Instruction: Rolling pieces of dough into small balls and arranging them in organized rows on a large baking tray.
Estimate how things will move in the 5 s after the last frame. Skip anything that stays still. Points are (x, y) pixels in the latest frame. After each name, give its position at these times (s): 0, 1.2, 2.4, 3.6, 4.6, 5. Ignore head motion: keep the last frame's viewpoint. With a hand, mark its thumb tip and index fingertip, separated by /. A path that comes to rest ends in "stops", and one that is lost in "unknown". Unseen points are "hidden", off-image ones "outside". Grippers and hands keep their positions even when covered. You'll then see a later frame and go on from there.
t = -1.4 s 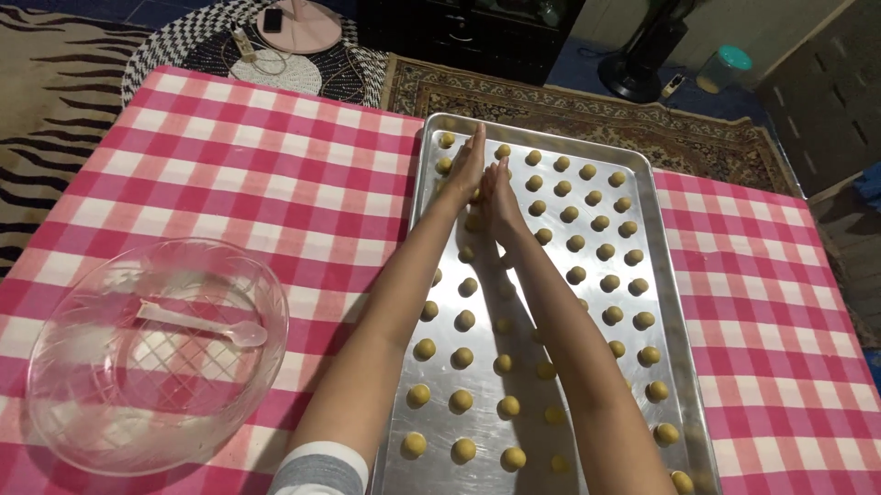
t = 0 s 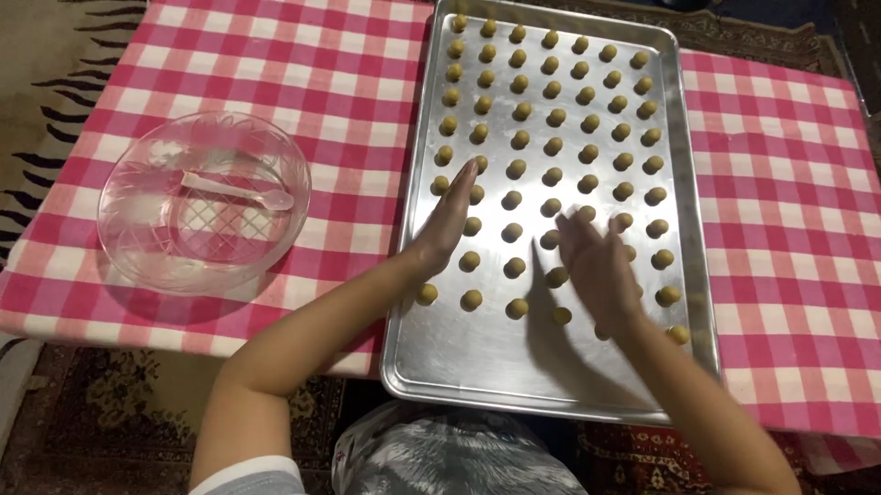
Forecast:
left hand: (472, 162)/(481, 158) (462, 247)/(464, 234) (537, 27)/(534, 58) (514, 138)/(516, 148) (514, 216)/(503, 219) (505, 215)/(498, 220)
right hand: (573, 260)/(566, 223) (504, 257)/(490, 227) (539, 63)/(511, 83) (567, 143)/(546, 147) (549, 218)/(525, 204) (529, 228)/(515, 205)

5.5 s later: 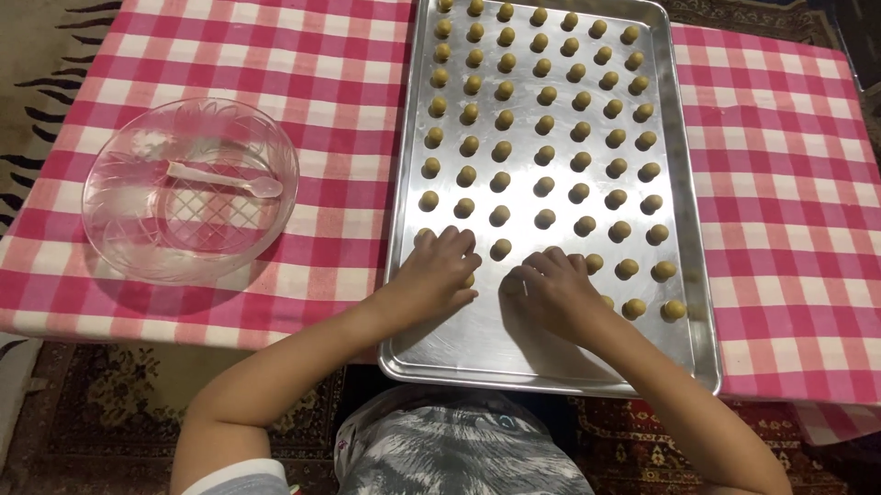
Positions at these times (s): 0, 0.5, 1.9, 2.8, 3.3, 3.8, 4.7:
left hand: (470, 294)/(469, 272) (465, 290)/(465, 269) (562, 24)/(551, 44) (559, 49)/(547, 74) (549, 103)/(539, 119) (549, 86)/(548, 94) (534, 136)/(527, 152)
right hand: (528, 294)/(516, 275) (510, 293)/(505, 272) (575, 11)/(553, 33) (583, 44)/(566, 53) (613, 104)/(583, 104) (588, 125)/(561, 129) (611, 133)/(577, 130)

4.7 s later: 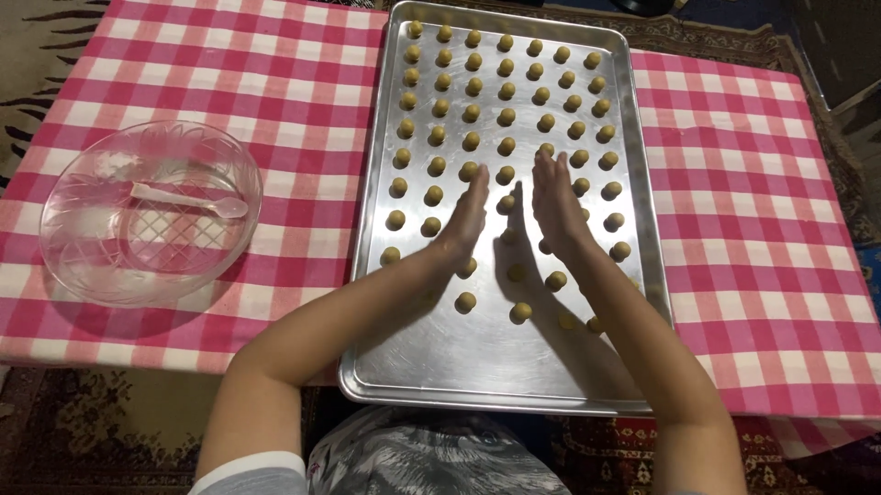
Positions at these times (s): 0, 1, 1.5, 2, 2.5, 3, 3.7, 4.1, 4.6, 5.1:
left hand: (485, 160)/(487, 174) (492, 185)/(498, 182) (469, 311)/(472, 298) (455, 286)/(453, 258) (384, 243)/(369, 185) (373, 210)/(359, 174) (547, 61)/(539, 79) (570, 44)/(557, 69) (553, 54)/(544, 72) (554, 118)/(557, 141)
right hand: (566, 156)/(538, 152) (546, 243)/(546, 207) (530, 316)/(520, 304) (565, 300)/(565, 273) (663, 289)/(687, 259) (641, 290)/(670, 246) (574, 70)/(563, 80) (566, 60)/(552, 77) (583, 47)/(566, 66) (578, 106)/(558, 120)

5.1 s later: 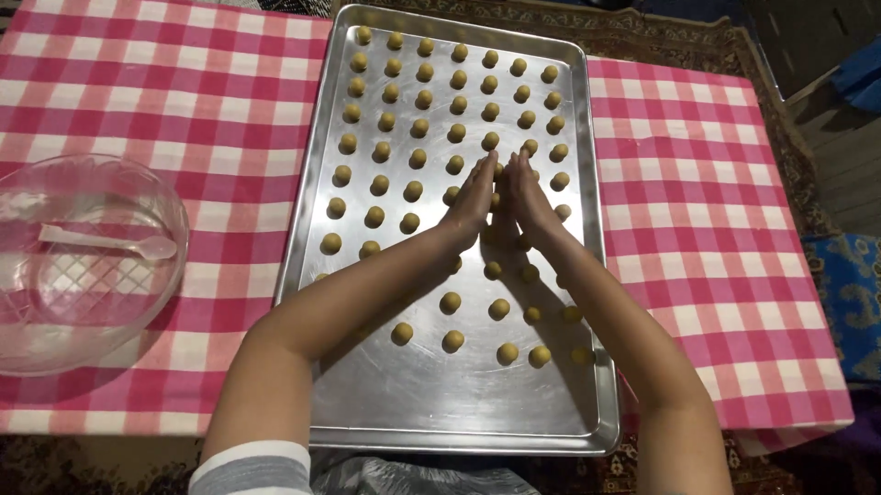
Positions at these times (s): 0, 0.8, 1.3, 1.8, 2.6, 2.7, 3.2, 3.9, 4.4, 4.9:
left hand: (499, 146)/(507, 164) (491, 153)/(489, 150) (501, 230)/(488, 226) (489, 238)/(495, 238) (507, 338)/(491, 314) (505, 336)/(492, 314) (486, 334)/(485, 304) (449, 357)/(452, 330) (460, 332)/(461, 284) (455, 321)/(457, 273)
right hand: (520, 138)/(505, 145) (527, 162)/(517, 157) (503, 249)/(492, 222) (533, 259)/(513, 232) (523, 335)/(509, 296) (524, 336)/(509, 299) (522, 333)/(518, 290) (531, 225)/(531, 209) (524, 91)/(524, 97) (537, 80)/(521, 96)

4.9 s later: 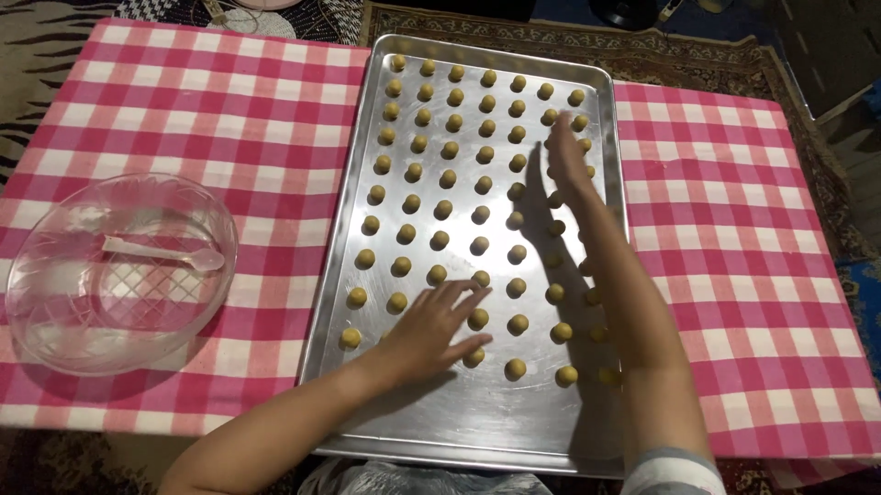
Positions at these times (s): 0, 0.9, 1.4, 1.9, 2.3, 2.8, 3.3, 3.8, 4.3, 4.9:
left hand: (488, 339)/(489, 292) (574, 105)/(566, 113) (582, 79)/(568, 98) (569, 84)/(562, 98) (583, 149)/(562, 163) (585, 135)/(579, 161) (576, 195)/(554, 202) (582, 220)/(560, 222) (578, 300)/(558, 290) (572, 305)/(563, 287)
right hand: (568, 108)/(551, 121) (628, 120)/(597, 115) (587, 86)/(559, 97) (609, 97)/(588, 98) (614, 150)/(587, 149) (612, 150)/(583, 142) (622, 211)/(593, 201) (617, 230)/(587, 216) (617, 308)/(583, 279) (597, 337)/(596, 290)

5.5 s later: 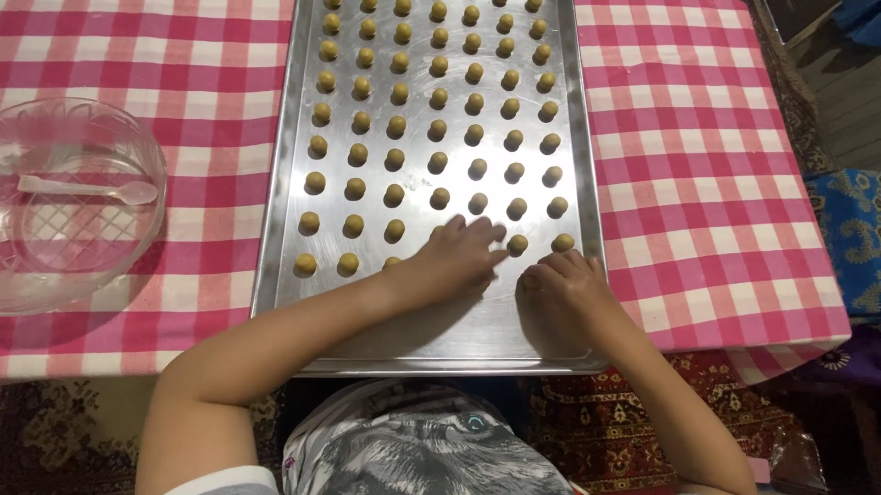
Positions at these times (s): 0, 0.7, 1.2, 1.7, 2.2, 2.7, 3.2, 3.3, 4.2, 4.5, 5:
left hand: (485, 271)/(493, 259) (480, 302)/(523, 258) (505, 265)/(539, 205) outside/(543, 5) outside/(556, 19) outside/(549, 12) (568, 43)/(551, 64) (569, 44)/(554, 63) (560, 155)/(544, 163) (566, 179)/(549, 179) (553, 214)/(534, 213)
right hand: (539, 292)/(529, 277) (607, 243)/(627, 208) (581, 270)/(611, 210) (644, 49)/(622, 40) (600, 1)/(572, 20) (605, 9)/(574, 27) (615, 84)/(581, 98) (609, 90)/(577, 103) (614, 154)/(579, 145) (588, 178)/(553, 166) (605, 233)/(574, 208)

